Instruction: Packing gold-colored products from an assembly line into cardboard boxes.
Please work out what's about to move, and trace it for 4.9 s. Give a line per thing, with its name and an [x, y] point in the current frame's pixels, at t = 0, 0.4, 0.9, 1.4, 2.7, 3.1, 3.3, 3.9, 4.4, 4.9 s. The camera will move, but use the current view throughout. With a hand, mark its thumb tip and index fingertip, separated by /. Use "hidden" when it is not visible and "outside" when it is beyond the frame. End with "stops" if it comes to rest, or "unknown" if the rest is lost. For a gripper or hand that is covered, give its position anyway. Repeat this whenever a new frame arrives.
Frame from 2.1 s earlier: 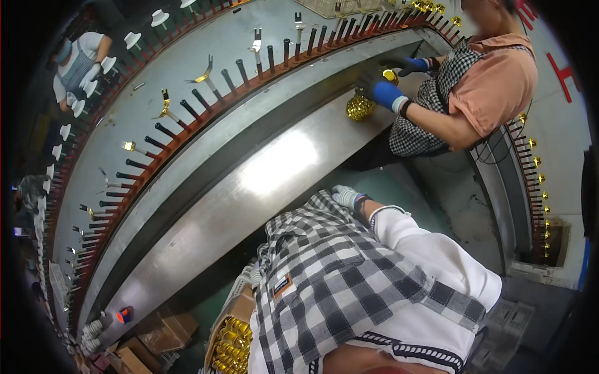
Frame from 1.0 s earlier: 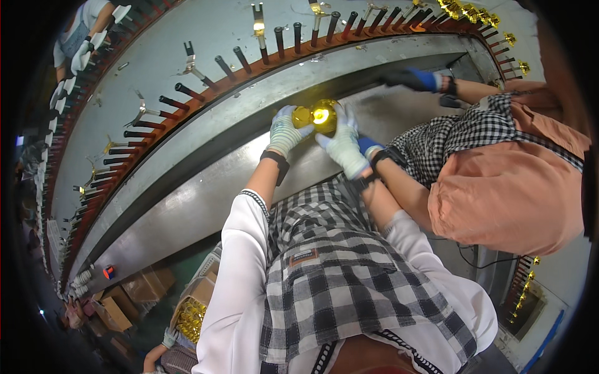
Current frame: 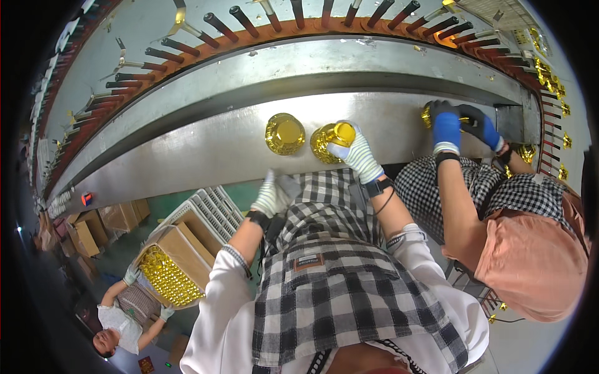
tall stack of gold bowls: [332, 142] [329, 184] [251, 160] [244, 217] [121, 235] [126, 217] [123, 242] [121, 243] [121, 254] [121, 254]
short stack of gold bowls: [285, 134] [285, 134] [271, 152] hidden hidden hidden hidden hidden hidden hidden
clear plastic liner bag: hidden hidden hidden hidden hidden hidden hidden hidden [262, 234] [232, 237]
left hand: [279, 165]/[286, 167] [298, 176]/[313, 168] [237, 154]/[255, 149] [242, 194]/[257, 186] [130, 244]/[135, 237] [134, 231]/[138, 236] [137, 243]/[130, 242] [142, 236]/[128, 241] [203, 258]/[211, 257] [237, 270]/[237, 260]
right hand: [329, 148]/[338, 127] [337, 199]/[345, 169] [238, 171]/[241, 134] [239, 238]/[234, 209] [117, 177]/[120, 182] [134, 148]/[131, 148] [130, 185]/[129, 177] [141, 202]/[125, 188] [209, 134]/[217, 124] [233, 168]/[232, 180]

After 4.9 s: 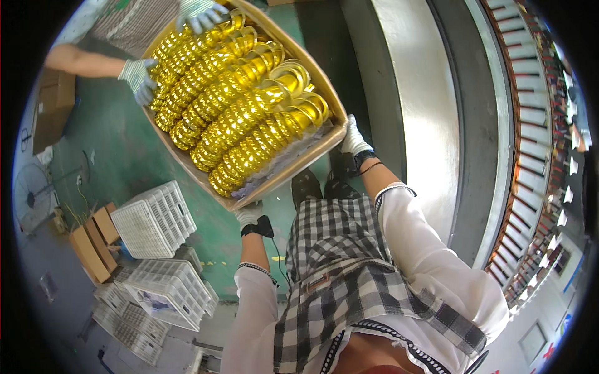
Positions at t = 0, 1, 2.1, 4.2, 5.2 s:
clear plastic liner bag: [281, 165] [274, 139] [270, 140] [212, 99] [240, 82]
left hand: [237, 196]/[242, 185] [202, 142]/[200, 142] [161, 134]/[168, 124] [326, 107]/[315, 90] [317, 149]/[315, 139]
right hand: [353, 116]/[332, 121] [334, 68]/[332, 66] [348, 50]/[343, 48] [286, 148]/[274, 148] [339, 145]/[342, 141]

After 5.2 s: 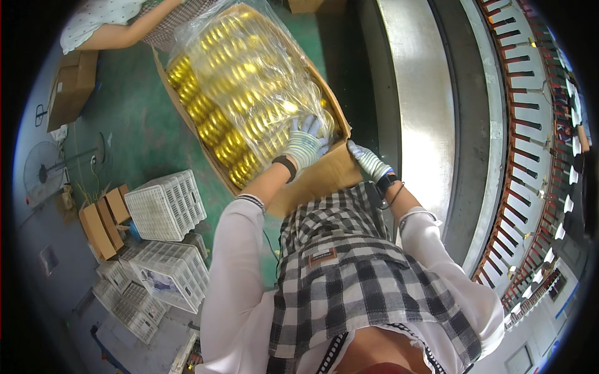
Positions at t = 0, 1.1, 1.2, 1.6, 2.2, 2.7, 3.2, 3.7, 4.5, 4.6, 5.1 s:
cardboard box of gold bowls: [260, 110] [233, 137] [235, 130] [256, 113] [250, 128] [257, 122] [264, 116] [270, 102] [254, 118] [264, 123] [260, 133]
clear plastic liner bag: [257, 84] [240, 116] [244, 107] [244, 107] [244, 107] [244, 107] [244, 107] [244, 107] hidden hidden hidden
left hand: [324, 150]/[323, 141] [259, 184]/[256, 168] [232, 165]/[234, 155] [272, 180]/[255, 155] [236, 207]/[229, 215] [244, 238]/[253, 235] [278, 136]/[265, 114] [294, 124]/[287, 93] [295, 128]/[288, 97] [299, 128]/[290, 103] [289, 126]/[280, 105]
right hand: [345, 148]/[347, 143] [349, 119]/[338, 136] [350, 118]/[336, 131] [320, 139]/[326, 113] [289, 149]/[286, 121] unknown

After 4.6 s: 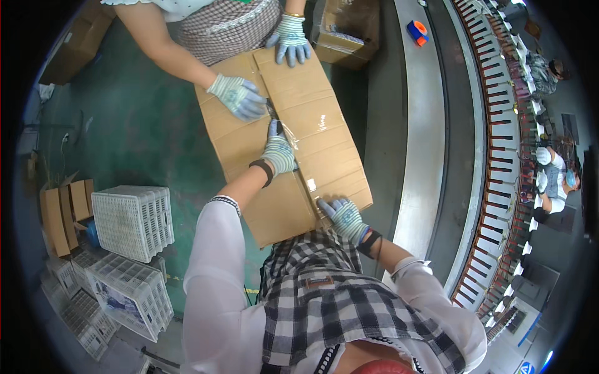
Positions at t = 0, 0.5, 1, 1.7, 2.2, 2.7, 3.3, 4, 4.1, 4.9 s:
cardboard box of gold bowls: [285, 145] [287, 152] [280, 153] [281, 156] [287, 159] [281, 147] [291, 142] [278, 145] [278, 146] [281, 138]
left hand: [299, 162]/[295, 137] [292, 157]/[286, 136] [234, 167]/[210, 159] [237, 160]/[209, 150] [233, 133]/[203, 122] [219, 163]/[228, 166] [232, 152]/[232, 158] [225, 153]/[219, 155] [221, 154]/[219, 154] [262, 183]/[230, 172]
right hand: [328, 220]/[321, 201] [333, 231]/[317, 213] [324, 127]/[337, 102] [327, 129]/[336, 104] [317, 106]/[333, 86] [332, 161]/[350, 130] [330, 151]/[352, 127] [314, 140]/[328, 102] [313, 140]/[327, 102] [319, 149]/[342, 116]

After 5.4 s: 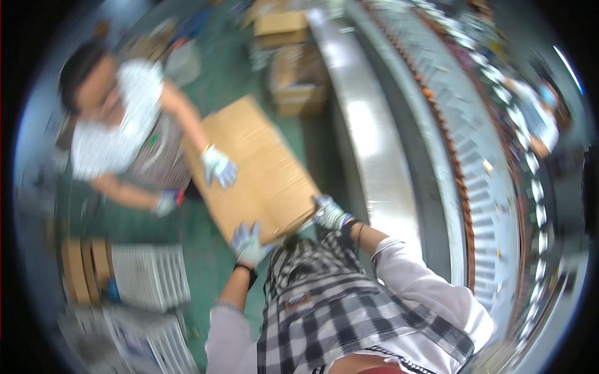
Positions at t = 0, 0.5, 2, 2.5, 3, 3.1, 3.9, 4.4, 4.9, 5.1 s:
cardboard box of gold bowls: [255, 170] [241, 224] [258, 242] [267, 189] [258, 192] [265, 190] [265, 204] [265, 204] [265, 204] [254, 215]
left hand: [266, 251]/[249, 229] [267, 258]/[250, 235] [284, 260]/[285, 240] [283, 246]/[287, 231] [273, 218]/[277, 215] [270, 214]/[273, 212] [268, 262]/[264, 258] [266, 308]/[264, 308] [250, 251]/[242, 245] [228, 245]/[218, 245]
right hand: [306, 219]/[307, 198] [395, 101]/[391, 108] [467, 220]/[468, 225] [385, 309]/[381, 312] [387, 294]/[382, 293] [391, 294]/[386, 293] [372, 284]/[369, 284] [341, 236]/[338, 234] [357, 250]/[354, 250] [339, 249]/[337, 248]

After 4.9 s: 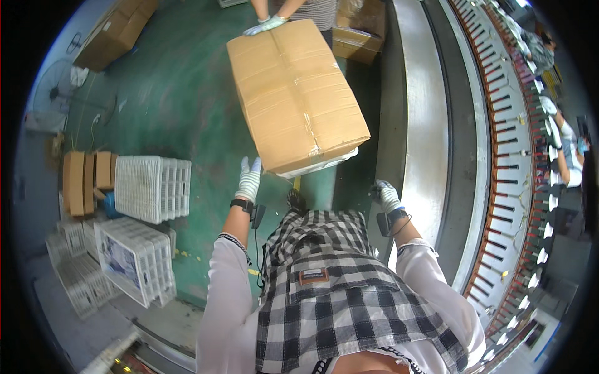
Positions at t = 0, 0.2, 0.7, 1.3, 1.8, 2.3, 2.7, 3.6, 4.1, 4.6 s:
cardboard box of gold bowls: [298, 98] [269, 101] [220, 157] [213, 196] [248, 199] [245, 199] [260, 188] [309, 121] [281, 98] [295, 79]
left hand: [252, 162]/[243, 157] [227, 153]/[215, 154] [159, 237]/[168, 232] [156, 288]/[165, 280] [198, 297]/[203, 292] [198, 288]/[205, 283] [212, 273]/[219, 268] [263, 177]/[264, 181] [228, 150]/[228, 160] [235, 126]/[236, 134]
right hand: [372, 178]/[369, 178] [354, 173]/[351, 172] [306, 190]/[300, 193] [311, 219]/[305, 223] [329, 224]/[319, 231] [339, 218]/[332, 223] [354, 213]/[341, 218] [405, 155]/[393, 159] [373, 130]/[361, 134] [384, 115]/[373, 120]

